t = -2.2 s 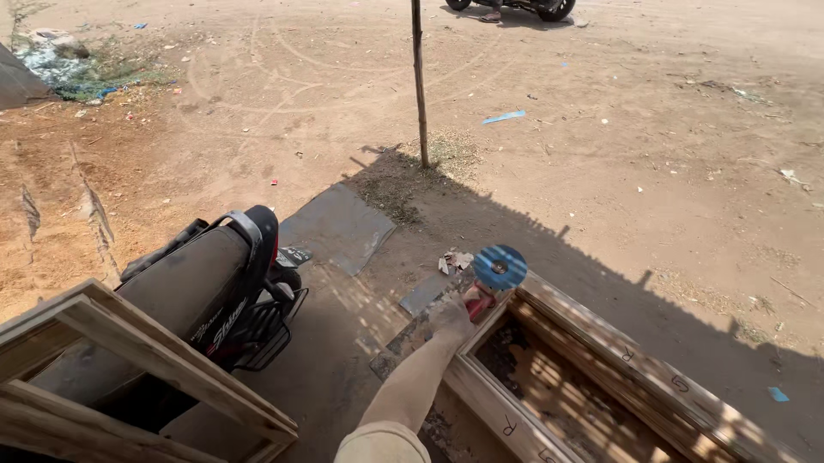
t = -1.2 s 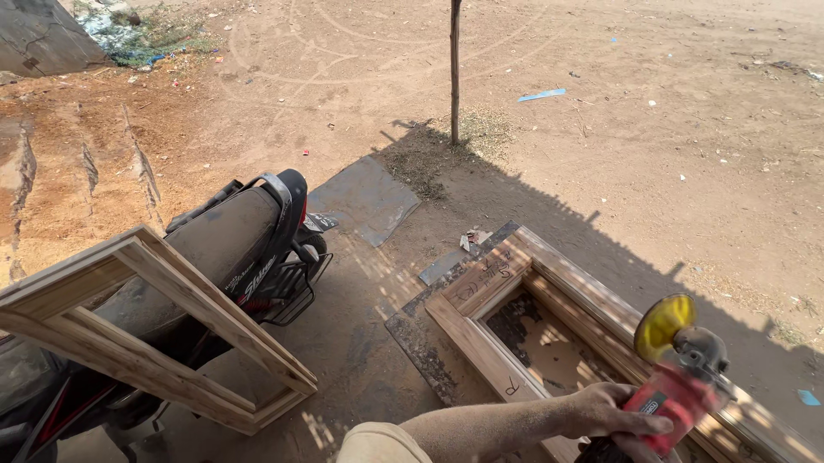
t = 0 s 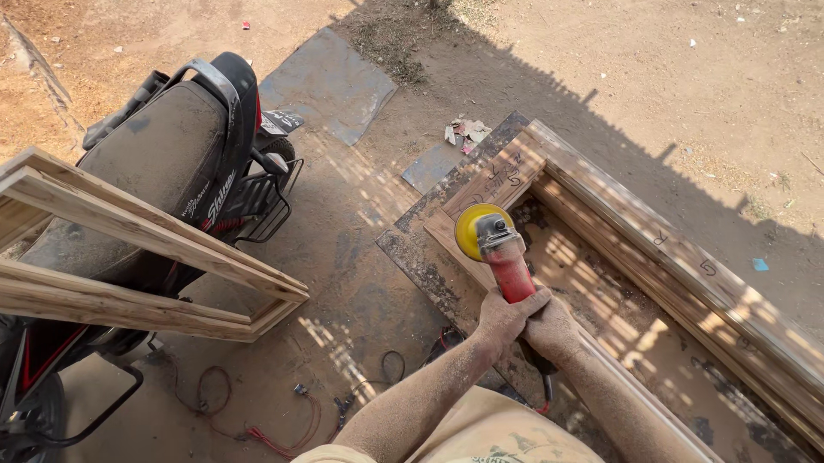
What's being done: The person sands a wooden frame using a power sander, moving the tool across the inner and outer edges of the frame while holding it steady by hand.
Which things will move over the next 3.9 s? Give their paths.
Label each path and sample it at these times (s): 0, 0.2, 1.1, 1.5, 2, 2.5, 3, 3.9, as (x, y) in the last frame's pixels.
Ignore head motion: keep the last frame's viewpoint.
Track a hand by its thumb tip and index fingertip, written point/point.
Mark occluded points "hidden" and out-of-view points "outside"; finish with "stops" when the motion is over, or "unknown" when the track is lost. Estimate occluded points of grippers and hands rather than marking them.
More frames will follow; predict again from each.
red angle grinder with yellow sanding disc: (506, 261) (472, 240) (498, 256) (472, 229) (497, 256) (516, 287) (481, 240) (514, 252)
left hand: (545, 291)/(533, 291) (504, 255)/(498, 261) (534, 276)/(524, 282) (508, 243)/(508, 247) (535, 275)/(526, 284) (553, 311)/(534, 312) (516, 261)/(505, 270) (551, 275)/(542, 279)
right hand: (515, 316)/(520, 298) (479, 290)/(495, 267) (511, 314)/(522, 292) (480, 283)/(491, 241) (505, 314)/(512, 286) (527, 354)/(546, 336) (489, 294)/(508, 274) (516, 315)/(530, 285)

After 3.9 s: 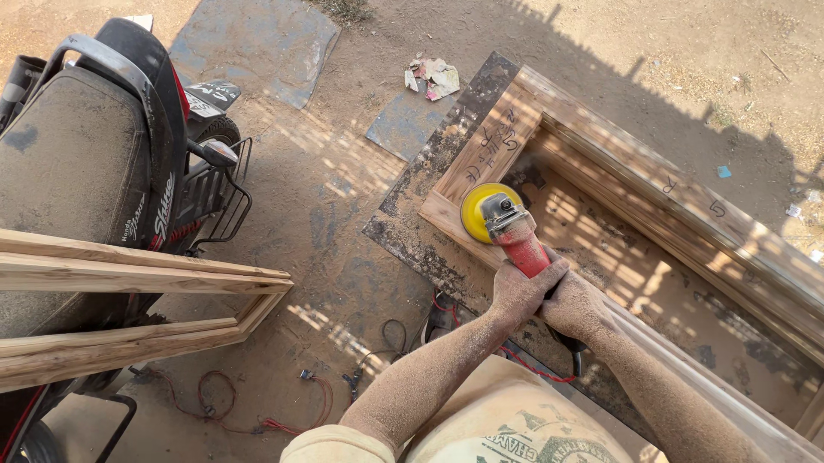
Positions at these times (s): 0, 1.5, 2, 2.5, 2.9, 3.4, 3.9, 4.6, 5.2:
red angle grinder with yellow sanding disc: (516, 239) (502, 274) (534, 308) (592, 346) (640, 375) (712, 427) outside outside outside
left hand: (564, 267)/(551, 266) (551, 303)/(537, 303) (583, 347)/(566, 340) (646, 398)/(624, 388) (698, 435)/(666, 417) outside outside outside outside
right hand: (527, 306)/(536, 269) (513, 345)/(525, 287) (537, 379)/(553, 352) (589, 421)/(606, 385) (628, 451)/(641, 421) outside/(707, 448) outside outside outside

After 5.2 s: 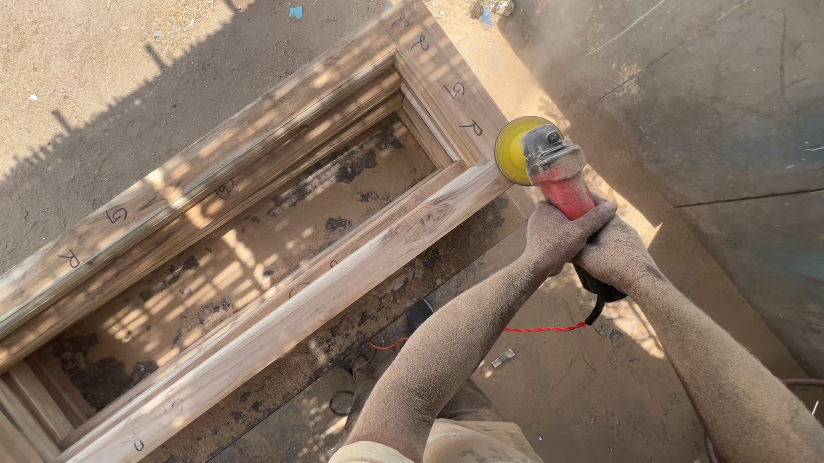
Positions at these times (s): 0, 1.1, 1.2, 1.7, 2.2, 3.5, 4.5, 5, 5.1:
red angle grinder with yellow sanding disc: (560, 179) (558, 195) (562, 200) (515, 188) (517, 187) (483, 200) (422, 237) (342, 290) (319, 306)
left hand: (612, 212)/(591, 217) (605, 229)/(578, 238) (608, 235)/(581, 243) (564, 217)/(546, 220) (567, 214)/(550, 222) (525, 229)/(513, 228) (463, 262)/(454, 269) (387, 316)/(384, 318) (366, 332)/(363, 331)
right hand: (558, 248)/(578, 199) (554, 266)/(564, 228) (555, 271)/(567, 240) (516, 261)/(532, 216) (511, 257)/(529, 223) (485, 268)/(501, 242) (436, 312)/(443, 281) (366, 368)/(379, 326) (346, 384)/(361, 341)

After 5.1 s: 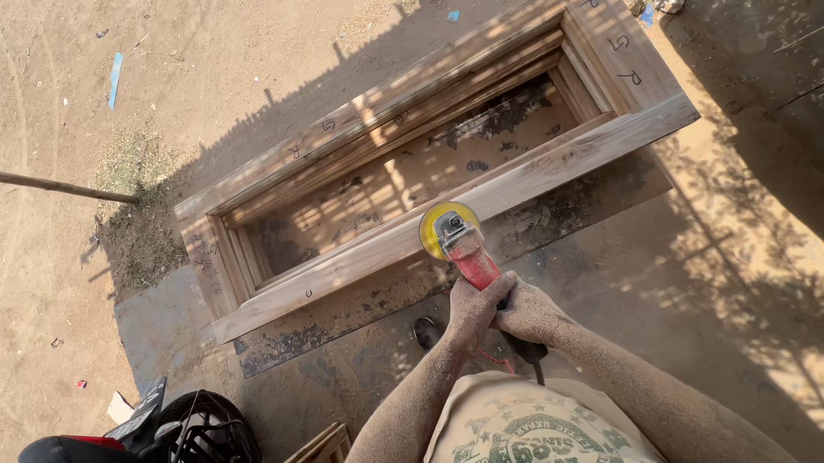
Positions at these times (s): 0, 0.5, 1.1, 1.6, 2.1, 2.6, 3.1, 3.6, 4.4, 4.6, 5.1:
red angle grinder with yellow sanding disc: (466, 252) (372, 286) (279, 310) (224, 322) (181, 332) (283, 281) (338, 261) (400, 237) (624, 190) (673, 179) (766, 82)
left hand: (510, 276)/(503, 281) (401, 307)/(404, 313) (299, 323)/(305, 326) (245, 329)/(254, 330) (206, 334)/(214, 331) (302, 286)/(311, 286) (354, 272)/(364, 270) (425, 250)/(431, 250) (675, 217)/(667, 221) (730, 205)/(712, 213) outside/(762, 124)
right hand: (483, 324)/(496, 295) (388, 352)/(402, 328) (296, 369)/(314, 344) (239, 373)/(259, 344) (206, 374)/(225, 327) (307, 329)/(315, 282) (364, 313)/(376, 266) (420, 295)/(433, 244) (624, 270)/(646, 247) (668, 258)/(690, 237) (741, 160)/(770, 133)

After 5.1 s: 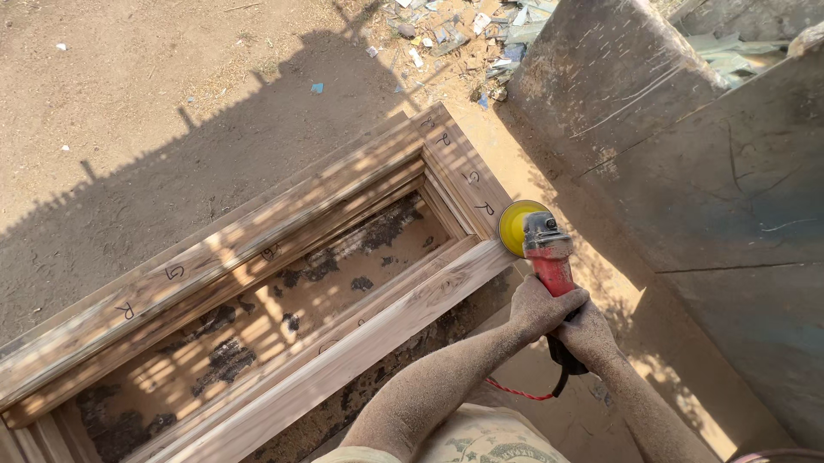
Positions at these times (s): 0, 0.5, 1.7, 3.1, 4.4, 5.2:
red angle grinder with yellow sanding disc: (548, 260) (444, 148) (493, 205) (554, 331) (420, 197) (470, 243)
left hand: (584, 295)/(549, 289) (480, 164)/(468, 178) (535, 224)/(519, 233) (605, 368)/(589, 368) (459, 214)/(446, 227) (513, 267)/(496, 275)
right hand: (540, 323)/(555, 295) (449, 212)/(473, 178) (503, 271)/(518, 246) (561, 403)/(570, 373) (427, 261)/(454, 226) (480, 312)/(497, 288)

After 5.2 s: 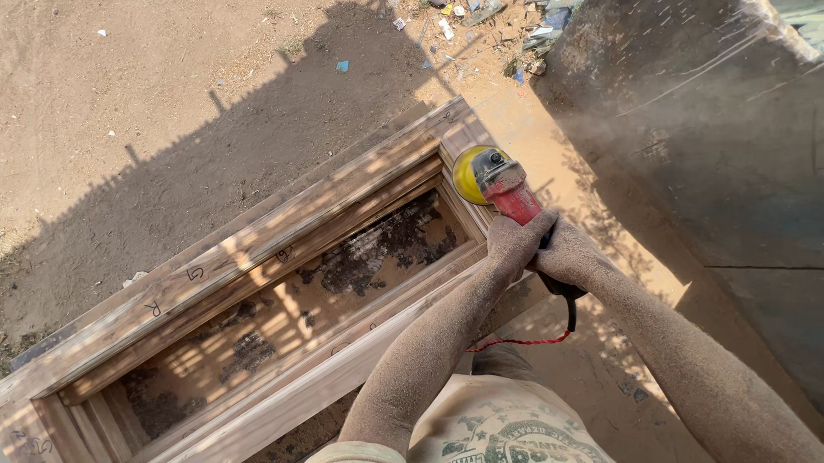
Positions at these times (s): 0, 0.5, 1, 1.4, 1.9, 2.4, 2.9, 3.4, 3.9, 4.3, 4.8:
red angle grinder with yellow sanding disc: (507, 193) (549, 250) (573, 311) (577, 352) (542, 323) (413, 191) (445, 231) (478, 278) (509, 326) (529, 351) (513, 339)
left hand: (553, 216)/(535, 226) (595, 279)/(579, 286) (625, 354)/(610, 352) (626, 403)/(611, 397) (581, 380)/(558, 366) (450, 218)/(441, 224) (486, 261)/(476, 267) (518, 315)/(504, 318) (550, 371)/(537, 371) (571, 403)/(558, 399) (548, 390)/(532, 382)
right hand: (518, 262)/(535, 239) (557, 320)/(572, 291) (580, 382)/(591, 353) (576, 424)/(595, 378) (534, 398)/(561, 357) (419, 264)/(449, 223) (448, 308)/(483, 271) (479, 351)/(510, 315) (510, 399)/(542, 362) (531, 422)/(556, 385) (514, 406)/(543, 372)

